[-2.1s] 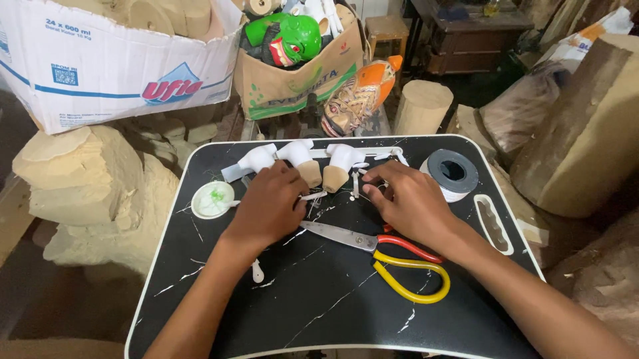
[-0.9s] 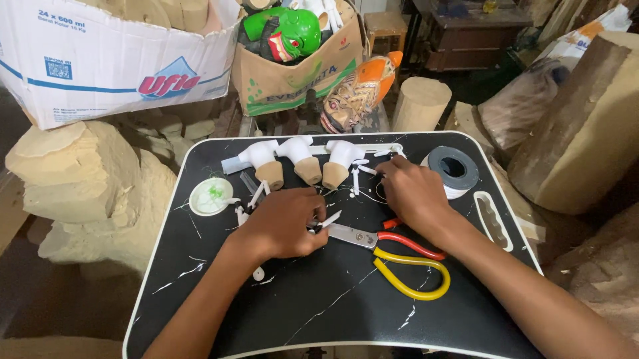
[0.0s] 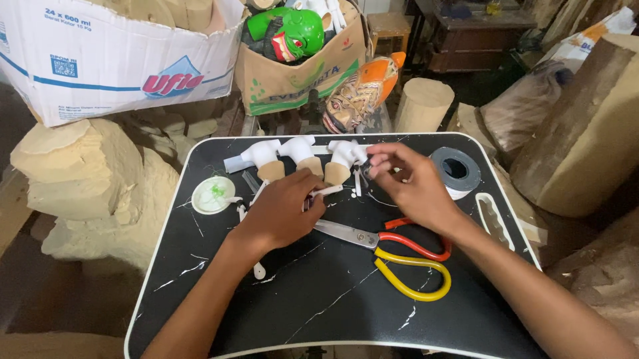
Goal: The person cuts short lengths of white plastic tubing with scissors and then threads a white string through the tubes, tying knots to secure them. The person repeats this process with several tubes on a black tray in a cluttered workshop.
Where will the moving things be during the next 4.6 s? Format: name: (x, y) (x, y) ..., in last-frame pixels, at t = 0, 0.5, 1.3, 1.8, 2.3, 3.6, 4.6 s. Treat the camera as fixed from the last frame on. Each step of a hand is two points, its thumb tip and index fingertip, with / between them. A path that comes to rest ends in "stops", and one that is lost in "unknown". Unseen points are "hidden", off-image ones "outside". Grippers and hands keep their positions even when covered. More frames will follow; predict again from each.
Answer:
white jointed tube with hand-shaped tip: (359, 154) (353, 181) (354, 183) (355, 184) (353, 186) (313, 162) (342, 225)
white tube with dangling short segment: (326, 191) (318, 188) (318, 187) (316, 192) (315, 197) (274, 172) (311, 221)
left hand: (322, 195)/(322, 195) (315, 195)/(326, 183) (324, 198)/(334, 182) (330, 194)/(336, 181) (330, 193)/(332, 188) (290, 168)/(290, 166) (329, 222)/(320, 221)
right hand: (374, 175)/(368, 150) (366, 178)/(353, 170) (366, 189)/(354, 177) (366, 187)/(353, 167) (362, 190)/(351, 174) (359, 184)/(357, 173) (373, 198)/(370, 194)

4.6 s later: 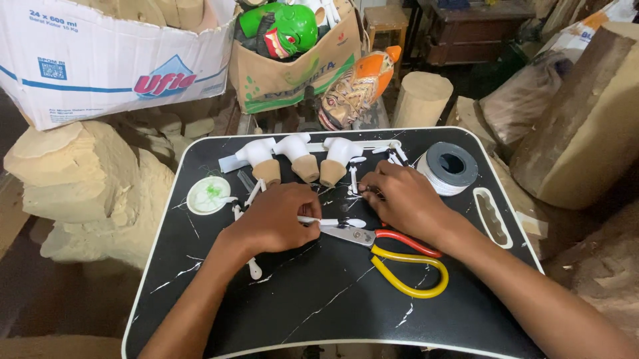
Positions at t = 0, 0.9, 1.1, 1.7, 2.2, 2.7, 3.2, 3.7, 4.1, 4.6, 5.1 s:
white jointed tube with hand-shaped tip: (338, 222) (344, 249) stops
white tube with dangling short segment: (307, 219) (307, 261) stops
length of thin white string: hidden hidden hidden hidden (344, 195) (349, 188) (348, 191) (347, 187) (349, 178) (360, 168) (347, 170)
left hand: (325, 220)/(316, 220) (327, 203)/(331, 198) (330, 197)/(327, 193) (331, 194)/(325, 196) (329, 195)/(333, 196) (343, 191)/(346, 177) (345, 195)/(349, 172) (340, 195)/(338, 197) (332, 193)/(331, 195) (334, 188)/(335, 185) (324, 173)/(327, 167)
right hand: (369, 195)/(367, 191) (364, 189)/(362, 186) (363, 197)/(362, 193) (361, 189)/(362, 185) (376, 170)/(359, 166) (358, 184)/(348, 179) (352, 197)/(346, 184) (363, 175)/(355, 174) (369, 162)/(364, 159) (395, 156)/(381, 145) (430, 133)/(427, 111)

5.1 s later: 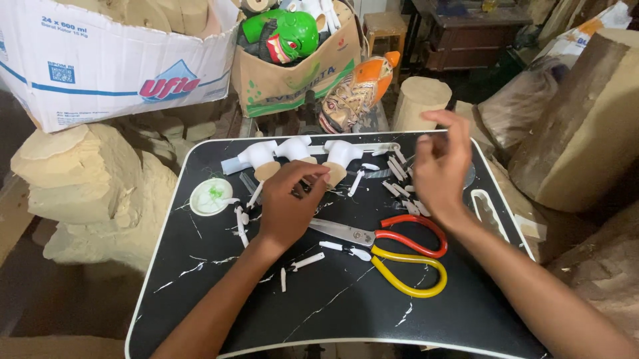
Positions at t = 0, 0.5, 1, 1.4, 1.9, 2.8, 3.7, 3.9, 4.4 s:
length of thin white string: (347, 173) (345, 175) (349, 175) (340, 192) (338, 193) (349, 191) stops
left hand: (325, 175)/(328, 169) (332, 179)/(336, 173) (321, 173)/(323, 171) (322, 174)/(324, 173) (321, 173)/(322, 170) (332, 179)/(335, 176) (338, 186)/(341, 182) (339, 186)/(340, 182) (341, 190)/(342, 187)
right hand: (429, 137)/(425, 115) (360, 174)/(352, 176) (370, 158)/(368, 188) (348, 194)/(348, 191) (365, 171)/(363, 177) (353, 188)/(355, 192) (359, 178)/(362, 182) stops

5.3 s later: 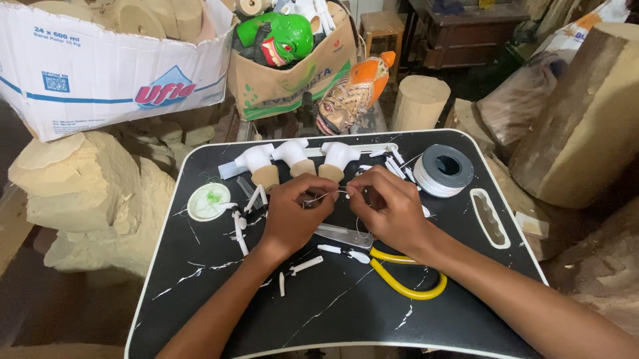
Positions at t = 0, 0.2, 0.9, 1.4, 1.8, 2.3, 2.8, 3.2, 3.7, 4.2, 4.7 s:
length of thin white string: (341, 191) (342, 192) (346, 193) (352, 208) (347, 200) (352, 204) (352, 205) (351, 204) (345, 204) (344, 214) (351, 216)
left hand: (335, 192)/(338, 187) (337, 193)/(339, 184) (333, 189)/(330, 174) (336, 189)/(338, 185) (337, 190)/(337, 188) (336, 191)/(341, 188) (339, 195)/(345, 193) (346, 197)/(343, 181) (341, 193)/(343, 188) (338, 189)/(338, 188) (341, 193)/(343, 190)
right hand: (350, 187)/(351, 189) (350, 186)/(351, 187) (364, 176)/(351, 172) (341, 193)/(336, 187) (345, 188)/(342, 185) (352, 184)/(350, 185) (354, 186)/(354, 180) (355, 186)/(357, 179) (346, 196)/(348, 186) (340, 192)/(334, 187) (341, 195)/(336, 192)

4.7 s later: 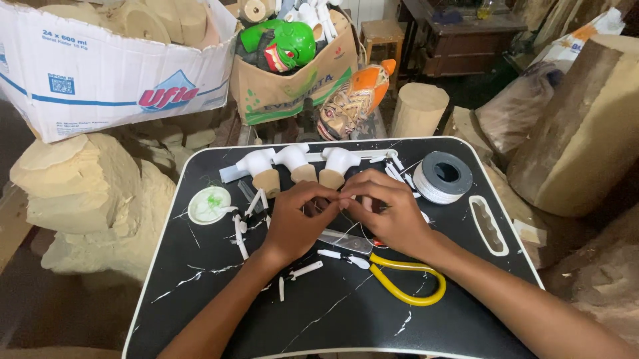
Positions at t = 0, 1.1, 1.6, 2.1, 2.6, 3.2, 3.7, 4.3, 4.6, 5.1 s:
white jointed tube with hand-shaped tip: (343, 257) (343, 257) (343, 257) (345, 257) (332, 208) (335, 200) (337, 213) stops
short white plastic tube: hidden (354, 192) (356, 191) (356, 191) (368, 199) hidden hidden hidden hidden hidden
length of thin white string: (351, 221) (369, 209) (371, 207) (369, 212) (364, 223) stops
left hand: (342, 199)/(343, 196) (338, 210)/(343, 207) (332, 222)/(331, 219) (330, 255)/(321, 251) (325, 211)/(326, 206) (335, 200)/(341, 187) (339, 203)/(341, 189) stops
right hand: (341, 201)/(337, 197) (375, 164)/(368, 163) (370, 173)/(364, 169) (364, 184)/(358, 180) (351, 207)/(343, 203) (348, 200)/(347, 194) (351, 196)/(353, 193) (352, 198)/(356, 196) (351, 197)/(354, 196) (349, 201)/(351, 197)

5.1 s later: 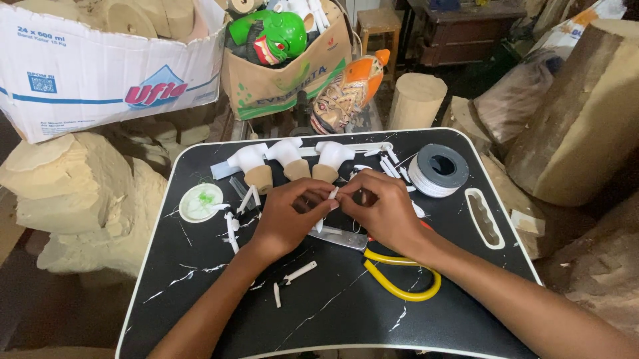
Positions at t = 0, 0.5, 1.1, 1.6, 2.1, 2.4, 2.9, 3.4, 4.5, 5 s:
white jointed tube with hand-shaped tip: (326, 209) (323, 206) (324, 206) (331, 199) (337, 207) (342, 205) (338, 208) (334, 207) stops
short white plastic tube: hidden (362, 196) (363, 195) (349, 194) (347, 193) (347, 192) (347, 191) (344, 193) hidden (351, 193)
length of thin white string: (353, 217) (351, 215) (347, 210) (340, 198) (338, 199) (331, 194) (327, 192) (324, 193) (334, 197) (333, 194)
left hand: (333, 201)/(333, 187) (331, 199)/(329, 183) (332, 200)/(330, 183) (328, 190)/(329, 190) (328, 188)/(330, 188) (315, 186)/(316, 186) (302, 180)/(305, 182) (297, 180)/(301, 183) (325, 190)/(324, 187) (326, 192)/(326, 192)
right hand: (341, 197)/(343, 193) (344, 195)/(337, 188) (341, 196)/(338, 181) (339, 198)/(336, 189) (336, 199)/(335, 189) (341, 197)/(334, 191) (342, 197)/(336, 190) (340, 197)/(334, 189) (341, 193)/(332, 184) (339, 195)/(338, 191)

